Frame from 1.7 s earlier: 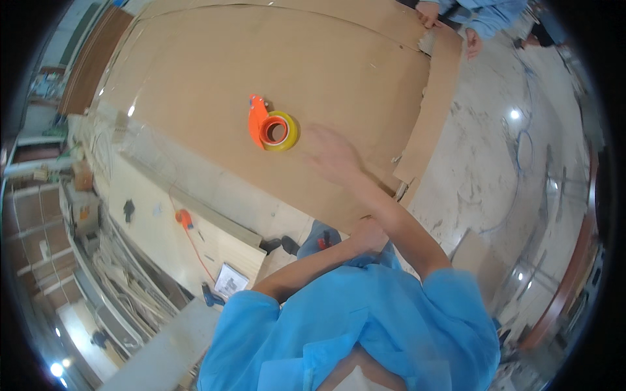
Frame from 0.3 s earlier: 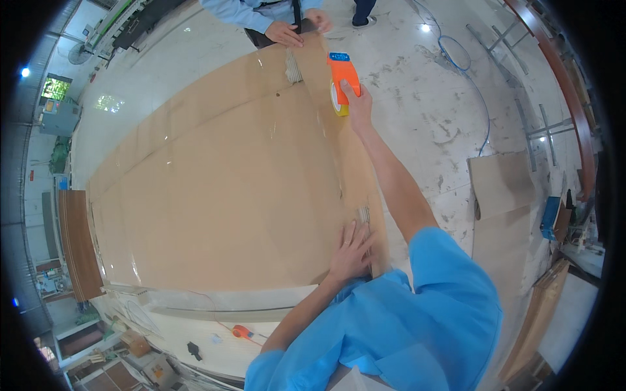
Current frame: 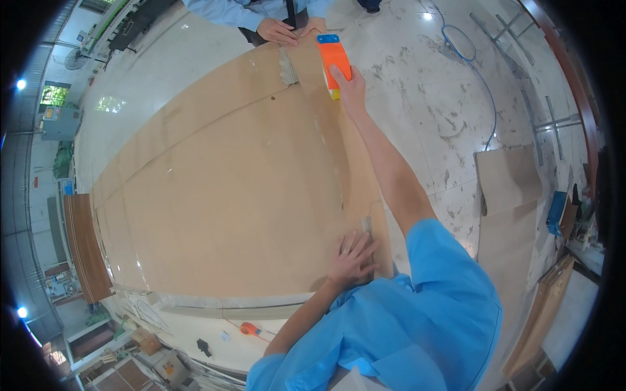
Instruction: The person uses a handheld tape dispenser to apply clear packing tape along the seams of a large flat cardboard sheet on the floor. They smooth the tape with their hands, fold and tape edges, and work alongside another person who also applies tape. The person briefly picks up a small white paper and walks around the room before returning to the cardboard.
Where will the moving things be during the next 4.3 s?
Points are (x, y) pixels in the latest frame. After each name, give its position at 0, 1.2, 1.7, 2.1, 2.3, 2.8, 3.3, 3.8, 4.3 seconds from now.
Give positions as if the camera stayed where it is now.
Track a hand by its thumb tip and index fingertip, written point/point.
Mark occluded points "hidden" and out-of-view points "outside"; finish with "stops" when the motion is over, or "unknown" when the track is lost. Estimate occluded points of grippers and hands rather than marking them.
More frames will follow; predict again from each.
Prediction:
orange tape dispenser with yellow roll: (335, 65) (331, 106) (335, 81) (318, 61) (305, 47) (325, 93) (373, 186) (397, 286) (390, 304)
left hand: (377, 266)/(376, 242) (376, 263)/(372, 239) (376, 262)/(373, 238) (376, 262)/(372, 239) (376, 263)/(373, 239) (376, 263)/(373, 240) (376, 256)/(372, 232) (371, 249)/(368, 227) (368, 249)/(364, 226)
right hand: (332, 66)/(335, 69) (331, 109)/(332, 106) (330, 82)/(335, 84) (310, 59)/(317, 63) (300, 42)/(307, 45) (319, 87)/(327, 89) (372, 189)/(378, 183) (395, 297)/(400, 284) (388, 319)/(392, 306)

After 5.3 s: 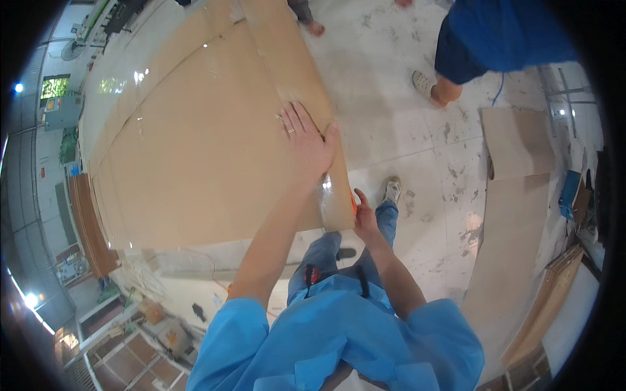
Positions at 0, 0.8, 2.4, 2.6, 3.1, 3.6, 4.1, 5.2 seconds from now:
orange tape dispenser with yellow roll: (354, 204) hidden outside outside outside (295, 38) (328, 138) (355, 232)
left hand: (336, 127)/(296, 105) (343, 122)/(296, 109) (312, 41)/(270, 36) (309, 35)/(268, 31) (341, 132)/(311, 114) (344, 185)/(325, 153) (335, 177)/(317, 144) (346, 210)/(359, 200)
right hand: (357, 199)/(351, 192) (326, 142)/(319, 143) outside outside outside outside (331, 146)/(339, 150) (349, 247)/(359, 240)

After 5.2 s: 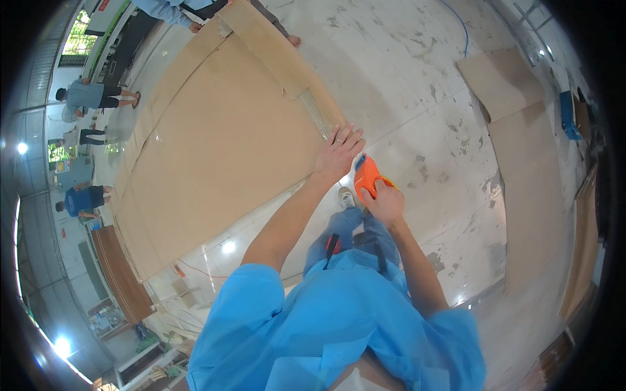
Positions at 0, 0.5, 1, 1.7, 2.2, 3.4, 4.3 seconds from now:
orange tape dispenser with yellow roll: (370, 177) (355, 155) (273, 83) (242, 54) (283, 110) (352, 202) (361, 156)
left hand: (354, 154)/(362, 141) (319, 124)/(328, 132) (243, 35)/(244, 38) (220, 7)/(217, 4) (271, 64)/(257, 47) (322, 151)/(318, 130) (323, 157)/(332, 157)
right hand: (368, 192)/(376, 186) (365, 178)/(371, 171) (265, 93)/(281, 94) (234, 57)/(249, 64) (277, 121)/(297, 124) (348, 206)/(360, 211) (378, 164)/(381, 150)

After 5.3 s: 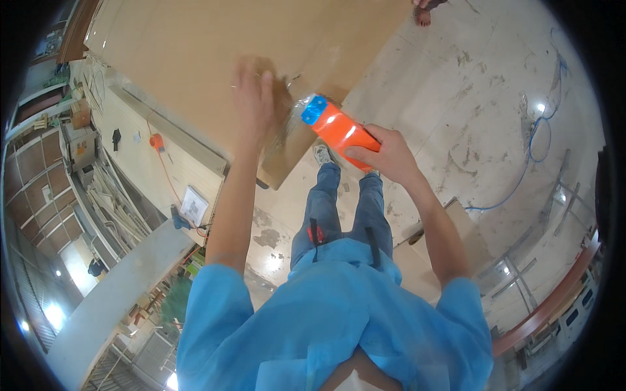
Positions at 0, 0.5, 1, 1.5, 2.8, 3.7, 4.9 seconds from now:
orange tape dispenser with yellow roll: (340, 132) (385, 169) (346, 117) (391, 121) (479, 29) (452, 36) (475, 68)
left hand: (272, 76)/(255, 60) (307, 115)/(292, 92) (292, 130)/(300, 113) (336, 112)/(349, 111) outside outside (425, 45)/(440, 59)
right hand: (347, 152)/(353, 135) (393, 185)/(399, 174) (336, 121)/(337, 108) (396, 128)/(402, 129) (500, 39)/(496, 39) (475, 42)/(465, 33) (490, 66)/(486, 66)

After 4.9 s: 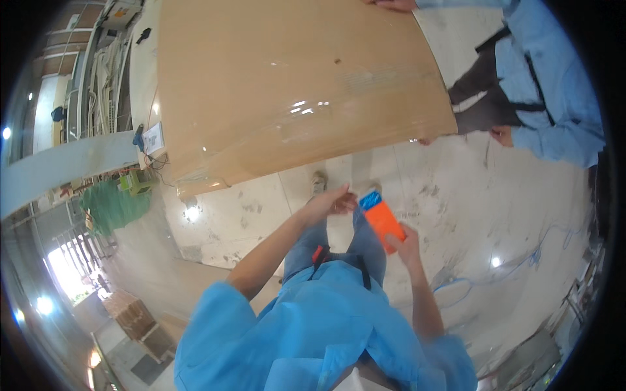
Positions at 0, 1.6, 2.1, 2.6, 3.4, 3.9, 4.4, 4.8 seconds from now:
orange tape dispenser with yellow roll: (382, 221) hidden hidden (189, 74) stops
small white paper label: hidden hidden (71, 203) (73, 199) (70, 220) (72, 217) (70, 218) (82, 204)
long strip of white printed labels: hidden hidden (59, 202) (60, 200) (55, 219) (56, 211) (56, 209) (57, 206)
right hand: (384, 234)/(388, 230) (87, 172)/(86, 168) (85, 202)/(85, 196) (80, 189)/(81, 182) (79, 206)/(79, 203) (76, 205)/(78, 201) (69, 201)/(70, 203) (85, 189)/(88, 188)

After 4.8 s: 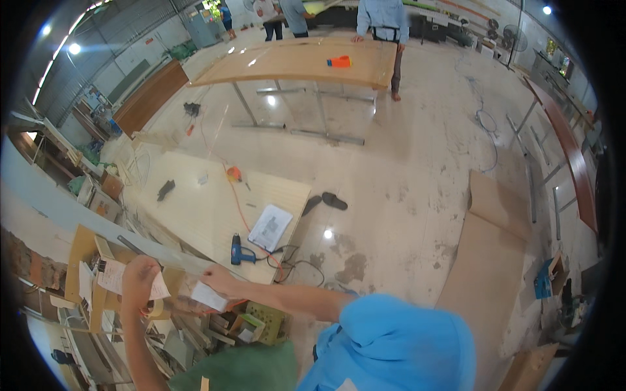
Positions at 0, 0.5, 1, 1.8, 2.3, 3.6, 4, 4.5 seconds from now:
small white paper label: (208, 296) (313, 214) (427, 117) (450, 89) (450, 79) (438, 57) (444, 56) (449, 57)
left hand: (156, 272)/(154, 266) (285, 244)/(285, 238) (400, 157)/(399, 154) (431, 111)/(432, 112) (435, 99)/(435, 101) (429, 76)/(430, 77) (433, 73)/(433, 74) (436, 71)/(439, 76)
right hand: (199, 279)/(204, 282) (317, 196)/(315, 199) (415, 129)/(412, 132) (435, 105)/(436, 107) (439, 96)/(438, 97) (434, 71)/(434, 73) (439, 68)/(437, 70) (444, 69)/(443, 70)

